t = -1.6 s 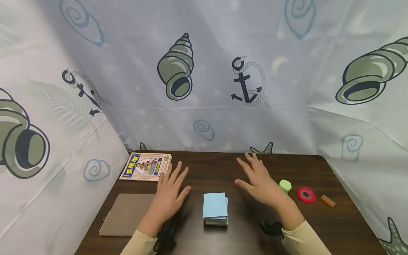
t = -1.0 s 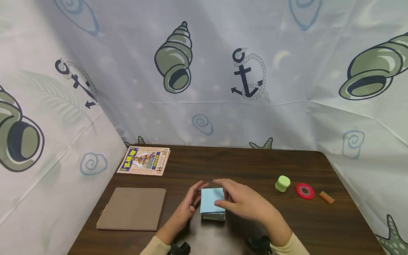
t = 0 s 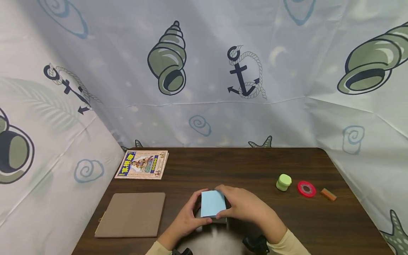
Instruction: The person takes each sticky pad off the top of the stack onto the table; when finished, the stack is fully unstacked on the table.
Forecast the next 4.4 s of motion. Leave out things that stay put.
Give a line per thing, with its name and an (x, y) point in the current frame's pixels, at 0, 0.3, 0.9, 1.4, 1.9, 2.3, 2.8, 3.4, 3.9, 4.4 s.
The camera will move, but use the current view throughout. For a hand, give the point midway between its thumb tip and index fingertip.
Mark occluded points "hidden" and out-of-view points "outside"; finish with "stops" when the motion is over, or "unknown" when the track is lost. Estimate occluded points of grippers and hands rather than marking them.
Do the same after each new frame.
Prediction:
blue sticky pad: (213, 203) (216, 201) (218, 197) (221, 180) (233, 160) (220, 155) (216, 158) (209, 160) stops
right hand: (210, 203) (213, 201) (217, 192) (224, 173) (233, 160) (222, 153) (218, 157) (213, 160) (216, 158) (226, 160)

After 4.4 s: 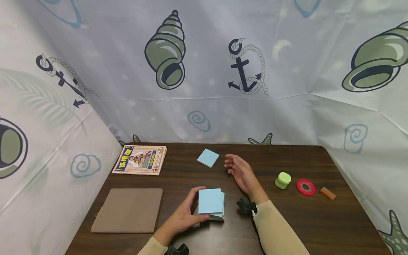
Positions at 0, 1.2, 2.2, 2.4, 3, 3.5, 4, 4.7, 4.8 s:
blue sticky pad: (210, 200) (211, 201) (214, 195) (216, 192) (218, 173) (227, 164) (233, 162) (227, 163) (225, 161)
right hand: (225, 157) (211, 197) (214, 194) (215, 189) (218, 172) (226, 160) (230, 162) (225, 168) (224, 168)

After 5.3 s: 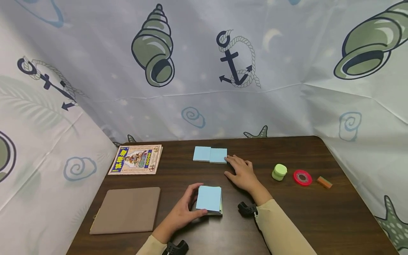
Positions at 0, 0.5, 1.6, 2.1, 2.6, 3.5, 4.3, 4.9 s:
blue sticky pad: (208, 198) (208, 198) (208, 198) (208, 199) (209, 197) (215, 177) (233, 155) (240, 154)
right hand: (220, 165) (219, 166) (203, 192) (203, 201) (205, 198) (213, 174) (235, 154) (238, 153)

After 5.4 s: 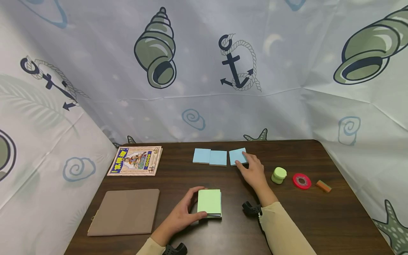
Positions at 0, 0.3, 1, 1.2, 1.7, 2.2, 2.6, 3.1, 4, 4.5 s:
green sticky pad: (209, 201) (209, 201) (209, 201) (209, 201) (209, 201) (209, 201) (209, 202) (211, 198) (209, 184) (208, 172)
right hand: (234, 157) (233, 160) (233, 157) (228, 156) (214, 169) (203, 197) (205, 204) (207, 201) (207, 179) (208, 170)

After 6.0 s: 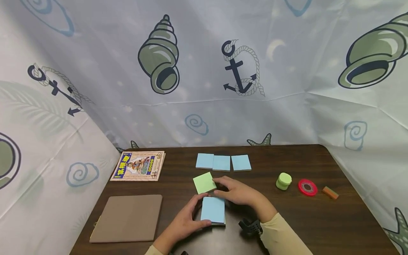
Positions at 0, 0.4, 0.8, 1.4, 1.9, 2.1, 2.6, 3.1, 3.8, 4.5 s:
blue sticky pad: (213, 210) (213, 210) (213, 211) (214, 210) (215, 208) (217, 206) (220, 199) (223, 189) (230, 179) (227, 184)
right hand: (208, 185) (208, 197) (208, 208) (211, 211) (214, 209) (214, 205) (217, 196) (214, 178) (225, 173) (224, 182)

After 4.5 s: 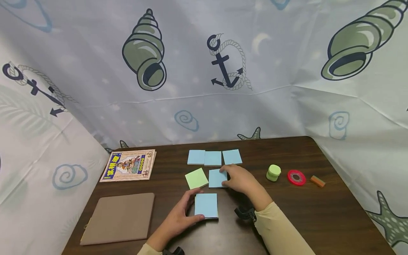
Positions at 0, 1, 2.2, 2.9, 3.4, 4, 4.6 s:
blue sticky pad: (206, 205) (206, 205) (204, 208) (208, 203) (220, 190) (239, 177) (240, 178)
right hand: (215, 177) (211, 181) (201, 207) (206, 202) (219, 187) (235, 176) (234, 179)

